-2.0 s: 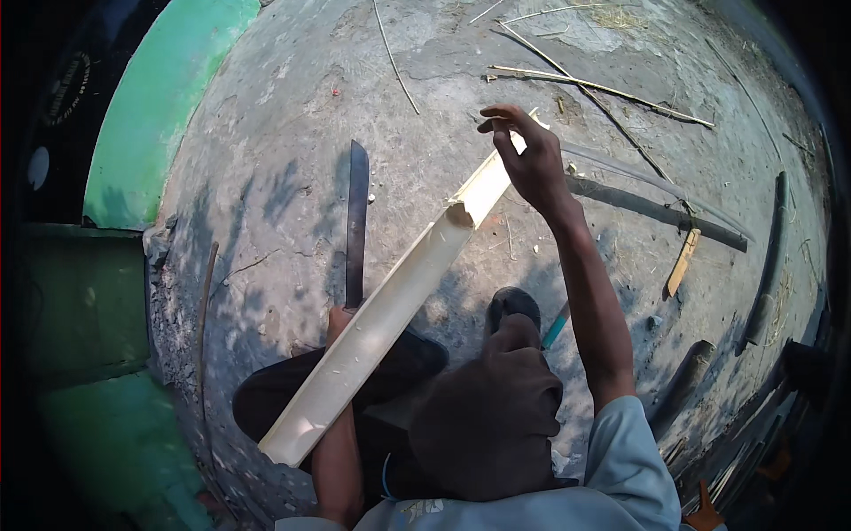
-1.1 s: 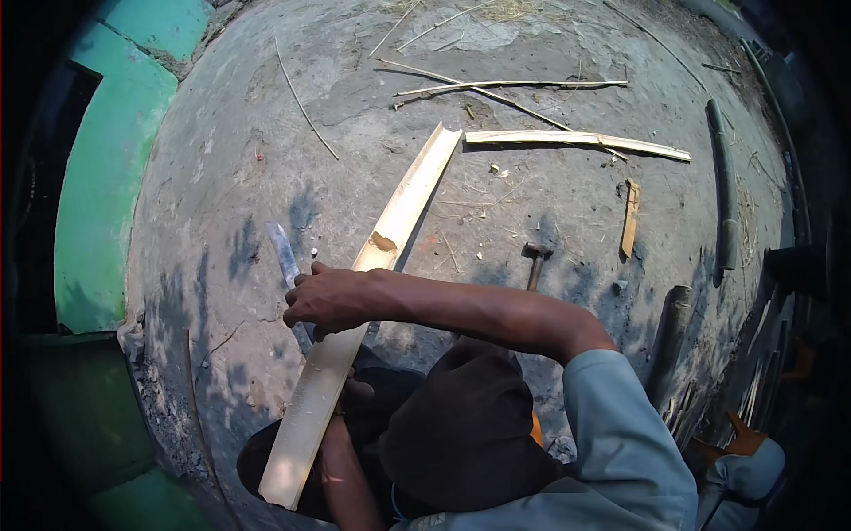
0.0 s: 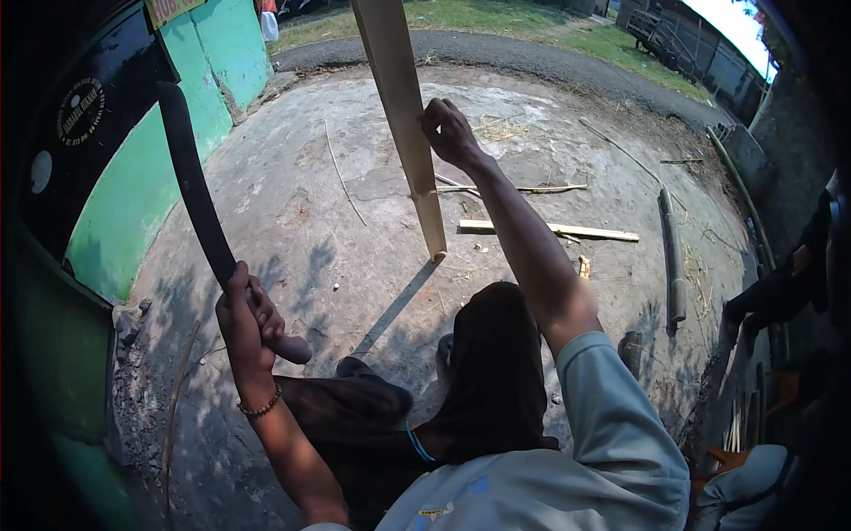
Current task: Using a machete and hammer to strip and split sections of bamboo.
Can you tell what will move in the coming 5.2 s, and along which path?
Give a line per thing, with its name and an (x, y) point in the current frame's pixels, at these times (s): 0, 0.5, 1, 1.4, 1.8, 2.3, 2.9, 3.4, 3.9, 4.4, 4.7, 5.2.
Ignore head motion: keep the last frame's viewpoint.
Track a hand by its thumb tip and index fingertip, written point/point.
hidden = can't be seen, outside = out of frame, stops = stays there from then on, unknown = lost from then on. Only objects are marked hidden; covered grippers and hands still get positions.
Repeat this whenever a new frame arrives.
machete: (210, 232) (254, 189) outside (322, 53) (319, 238) (290, 247) (303, 186) (224, 158) (230, 120) (245, 103) (225, 104) (282, 8)
long half-split bamboo section: (410, 126) (427, 112) (420, 118) (444, 113) (467, 116) (527, 190) (423, 199) (350, 181) (333, 155) (354, 144) (378, 139) (373, 147)
left hand: (236, 259)/(254, 292) (285, 230)/(291, 263) (354, 17)/(322, 36) (369, 97)/(360, 127) (347, 249)/(358, 269) (312, 253)/(324, 263) (334, 170)/(336, 174) (279, 137)/(280, 146) (288, 120)/(288, 123) (295, 109)/(300, 107) (235, 110)/(264, 120) (281, 20)/(275, 43)
right hand: (422, 115)/(426, 113) (438, 129)/(450, 126) (437, 134)/(452, 130) (457, 129)/(466, 122) (473, 128)/(477, 123) (586, 171)/(585, 174) (537, 267)/(520, 262) (457, 279)/(442, 284) (457, 134)/(458, 110) (339, 73)/(356, 63) (369, 58)/(370, 50) (364, 55)/(367, 50)

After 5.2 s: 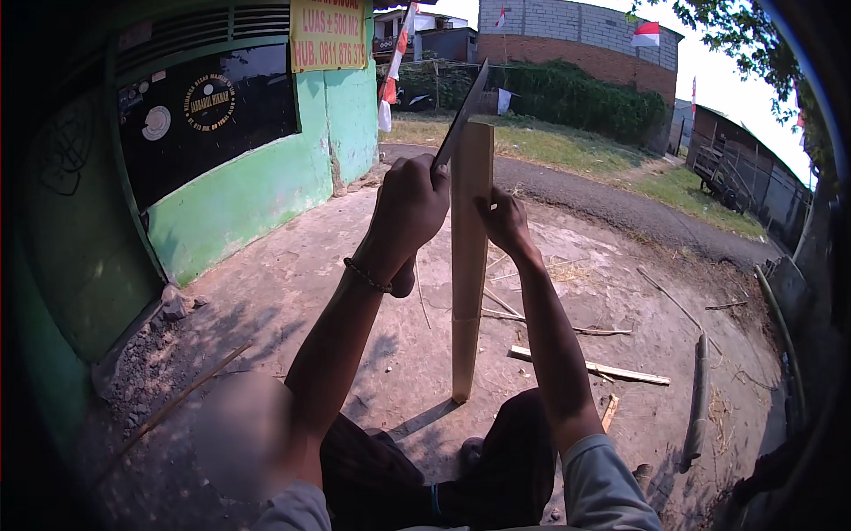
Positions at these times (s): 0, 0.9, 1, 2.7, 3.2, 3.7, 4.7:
machete: (444, 153) (460, 152) (461, 152) hidden (420, 149) (509, 168) (492, 183)
long half-split bamboo section: (468, 265) (468, 264) (468, 264) (458, 241) (448, 167) (491, 169) (481, 181)
hammer with teal handle: hidden hidden hidden (526, 461) (540, 413) (602, 235) (611, 134)
left hand: (444, 163)/(433, 175) (458, 170)/(448, 174) (459, 170)/(448, 174) (414, 145)/(405, 154) (411, 160)/(410, 173) (515, 195)/(491, 180) (489, 209)/(474, 211)
right hand: (478, 195)/(480, 191) (479, 198)/(479, 192) (479, 198)/(479, 192) (506, 468)/(526, 459) (533, 408)/(537, 406) (603, 203)/(595, 220) (595, 76)/(601, 97)

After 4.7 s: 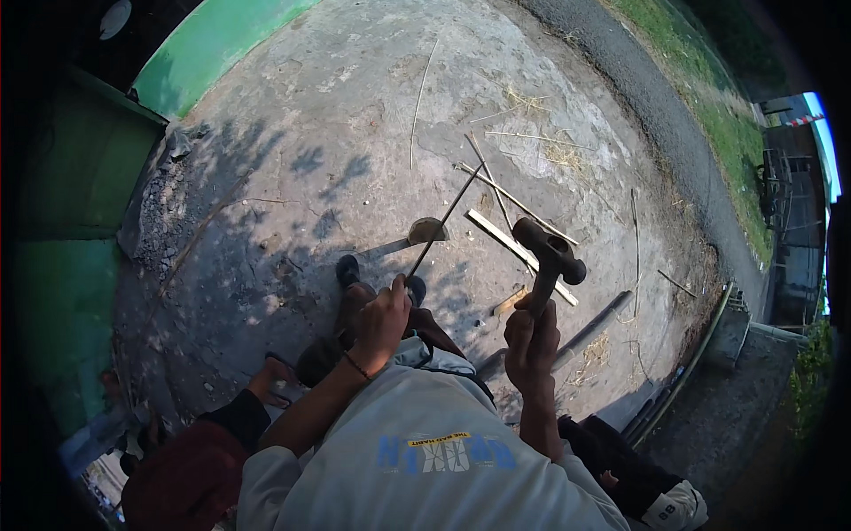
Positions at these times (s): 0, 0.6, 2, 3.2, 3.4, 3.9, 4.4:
machete: (433, 239) (447, 260) (452, 275) (446, 277) (448, 275) (443, 276) (436, 276)
long half-split bamboo section: (427, 231) (436, 250) (437, 263) (434, 263) (439, 261) (437, 262) (432, 263)
hammer with teal handle: (544, 281) (522, 291) (526, 325) (514, 302) (494, 290) (486, 274) (485, 279)
left hand: (404, 293)/(401, 277) (414, 312)/(410, 295) (416, 324)/(413, 308) (408, 324)/(404, 309) (413, 318)/(407, 306) (409, 319)/(404, 308) (401, 319)/(397, 310)
right hand: (523, 307)/(519, 307) (496, 303)/(503, 300) (491, 328)/(498, 326) (497, 330)/(498, 327) (485, 318)/(494, 310) (489, 301)/(497, 299) (492, 305)/(502, 301)

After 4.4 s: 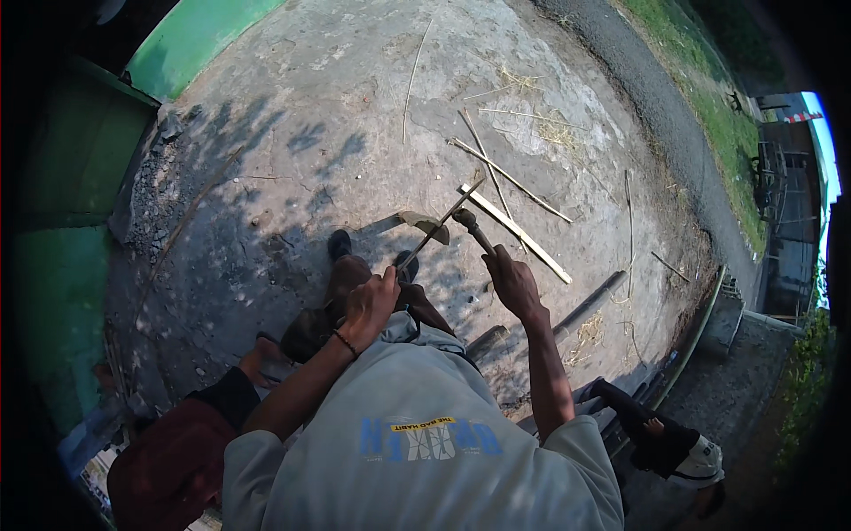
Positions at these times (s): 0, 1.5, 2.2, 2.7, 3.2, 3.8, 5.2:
machete: (428, 236) (418, 241) (425, 230) (422, 229) (414, 232) (418, 235) (405, 148)
long half-split bamboo section: (424, 223) (421, 225) (425, 220) (426, 218) (421, 221) (423, 216) (402, 160)
hammer with teal handle: (479, 236) (488, 217) (467, 237) (461, 228) (459, 230) (475, 249) hidden
left hand: (394, 282)/(388, 273) (393, 274)/(386, 265) (386, 278)/(387, 269) (388, 271)/(384, 265) (378, 269)/(378, 259) (398, 263)/(393, 262) (385, 185)/(384, 182)
right hand: (487, 263)/(497, 260) (484, 244)/(491, 241) (471, 260)/(479, 257) (465, 254)/(473, 252) (464, 255)/(474, 254) (469, 256)/(475, 270) (388, 214)/(401, 216)

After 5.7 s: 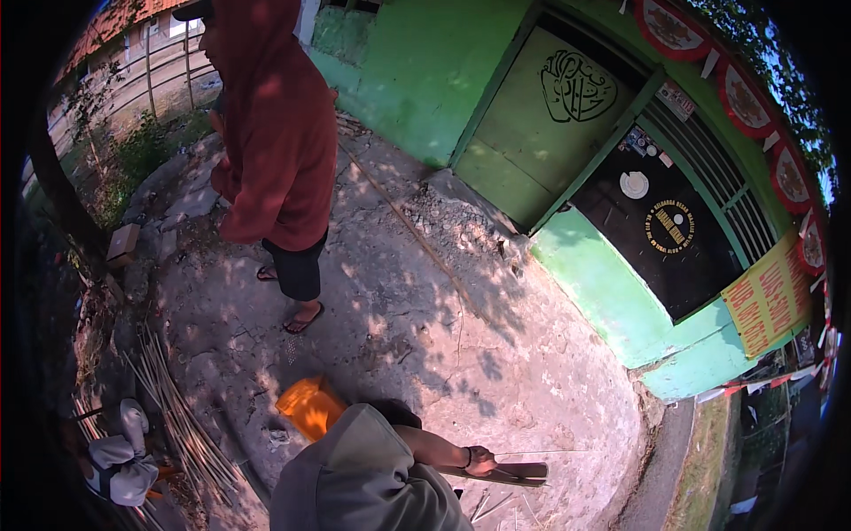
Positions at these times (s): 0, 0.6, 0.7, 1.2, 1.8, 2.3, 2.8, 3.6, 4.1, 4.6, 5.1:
machete: (509, 475) (496, 481) (496, 478) (489, 476) (494, 493) (481, 496) (488, 477) (477, 473) (477, 475) (467, 480) (449, 481)
long half-split bamboo section: (508, 474) (499, 480) (499, 478) (492, 475) (492, 490) (487, 496) (491, 479) (489, 475) (490, 476) (478, 481) (456, 483)
hammer with teal handle: hidden hidden hidden (438, 488) outside (473, 522) (495, 510) (488, 494) (496, 498) (480, 507) (475, 513)
left hand: (489, 471)/(492, 463) (480, 473)/(472, 470) (479, 472)/(475, 468) (466, 472)/(469, 468) (468, 484)/(469, 480) (463, 487)/(445, 471) (467, 473)/(446, 460) (454, 468)/(451, 457) (460, 472)/(444, 461) (447, 471)/(433, 457) (433, 463)/(426, 449)
right hand: (458, 469)/(454, 478) (454, 471)/(448, 479) (452, 473)/(447, 480) (433, 491)/(428, 493) outside (448, 529)/(458, 527) (470, 521)/(464, 521) (465, 504)/(462, 508) (473, 506)/(474, 510) (458, 515)/(449, 521) (454, 519)/(450, 525)

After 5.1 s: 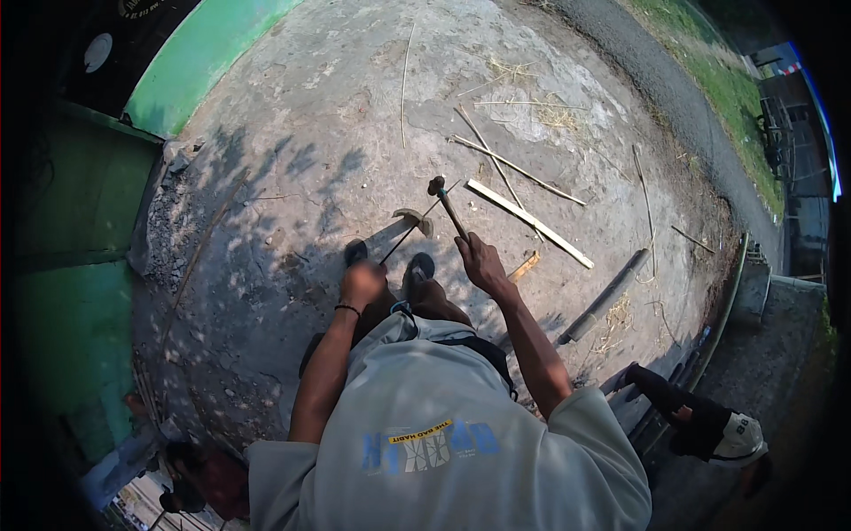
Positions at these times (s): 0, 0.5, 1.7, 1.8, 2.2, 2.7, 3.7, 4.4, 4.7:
machete: (411, 230) (402, 233) (386, 242) (387, 237) (397, 240) (390, 229) (389, 202) (390, 203) (387, 194)
long half-split bamboo section: (414, 220) (407, 218) (386, 231) (387, 226) (402, 239) (392, 225) (383, 187) (374, 199) (367, 181)
hammer with teal handle: (449, 210) (452, 219) (427, 216) (424, 206) (429, 215) (424, 200) (438, 174) (428, 186) (424, 194)
left hand: (385, 258)/(371, 265) (382, 261)/(369, 272) (368, 252)/(352, 262) (366, 253)/(350, 263) (367, 255)/(352, 258) (362, 246)/(346, 250) (369, 217)/(353, 227) (359, 218)/(343, 228) (359, 211)/(343, 221)
right hand: (458, 240)/(468, 240) (454, 250)/(463, 250) (440, 239)/(451, 241) (438, 238)/(447, 241) (436, 240)/(445, 241) (434, 229)/(444, 229) (439, 203)/(443, 207) (433, 210)/(439, 216) (428, 214)/(435, 218)

